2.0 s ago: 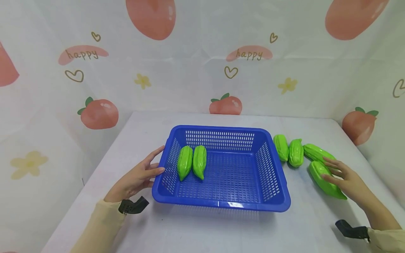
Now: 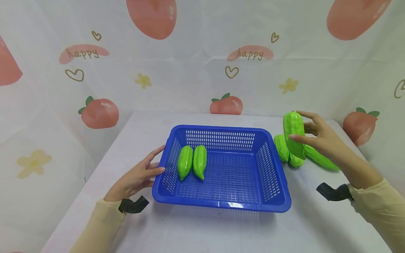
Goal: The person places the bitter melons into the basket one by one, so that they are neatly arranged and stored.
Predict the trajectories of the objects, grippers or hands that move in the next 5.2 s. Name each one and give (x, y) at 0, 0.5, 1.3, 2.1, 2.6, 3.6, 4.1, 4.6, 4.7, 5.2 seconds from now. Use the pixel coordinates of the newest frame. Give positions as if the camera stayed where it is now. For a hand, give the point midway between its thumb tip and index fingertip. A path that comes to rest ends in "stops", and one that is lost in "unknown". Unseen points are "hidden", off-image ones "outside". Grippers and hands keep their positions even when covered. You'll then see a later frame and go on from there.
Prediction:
green bitter melon: (294, 134) (251, 131) (220, 148) (215, 163) stops
right hand: (294, 123) (251, 120) (218, 138) (214, 153) stops

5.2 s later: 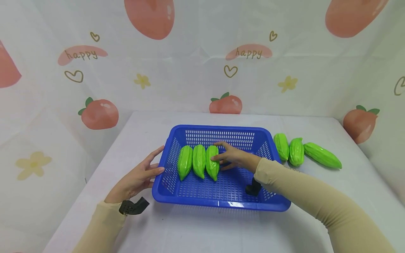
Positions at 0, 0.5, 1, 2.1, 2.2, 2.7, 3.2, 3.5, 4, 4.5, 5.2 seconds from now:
right hand: (211, 152) (211, 152) (211, 152) (222, 127) (228, 123) (265, 107) (310, 111) (330, 116) (327, 134) (319, 144) (319, 150)

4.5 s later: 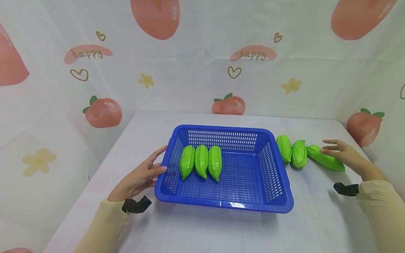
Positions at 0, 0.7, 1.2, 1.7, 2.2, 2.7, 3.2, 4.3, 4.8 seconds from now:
green bitter melon: (325, 158) (325, 158) (330, 150) (320, 131) (299, 124) (271, 127) (242, 133) (232, 161) (231, 164)
right hand: (322, 146) (322, 153) (327, 142) (321, 126) (303, 116) (274, 114) (242, 120) (229, 148) (227, 152)

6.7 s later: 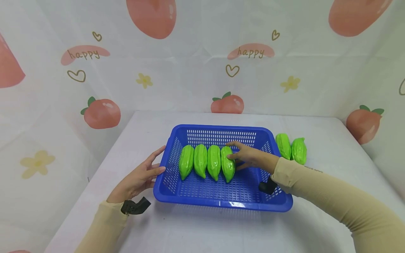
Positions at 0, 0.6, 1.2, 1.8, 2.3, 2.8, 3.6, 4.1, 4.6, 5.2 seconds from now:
green bitter melon: (299, 151) (299, 151) (299, 151) (299, 151) (299, 151) (299, 151) (298, 152) (299, 151) (300, 151) (307, 148)
right hand: (225, 151) (225, 149) (230, 139) (261, 111) (296, 109) (310, 129) (305, 151) (300, 152) (304, 151) (315, 149)

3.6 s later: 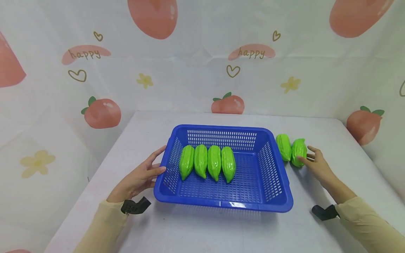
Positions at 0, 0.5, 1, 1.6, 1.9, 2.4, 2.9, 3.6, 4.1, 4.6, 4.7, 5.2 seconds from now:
green bitter melon: (299, 153) (300, 152) (301, 152) (308, 148) (312, 146) (317, 134) (310, 125) (281, 130) (261, 140) (253, 148) (252, 148) (248, 151)
right hand: (305, 152) (301, 152) (304, 152) (315, 149) (319, 145) (326, 132) (325, 121) (295, 122) (270, 131) (257, 137) (255, 138) (248, 140)

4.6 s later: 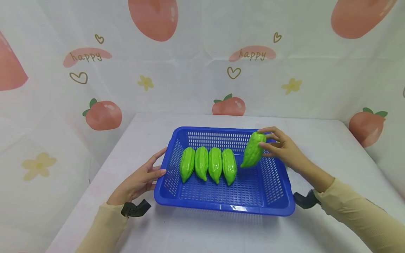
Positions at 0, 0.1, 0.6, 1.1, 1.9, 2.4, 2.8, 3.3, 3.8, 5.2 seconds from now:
green bitter melon: (254, 150) (253, 150) (249, 154) (246, 158) (244, 162) (243, 162) (243, 163) (243, 163) stops
right hand: (258, 139) (256, 140) (249, 142) (244, 146) (241, 148) (240, 149) (239, 153) (239, 153) stops

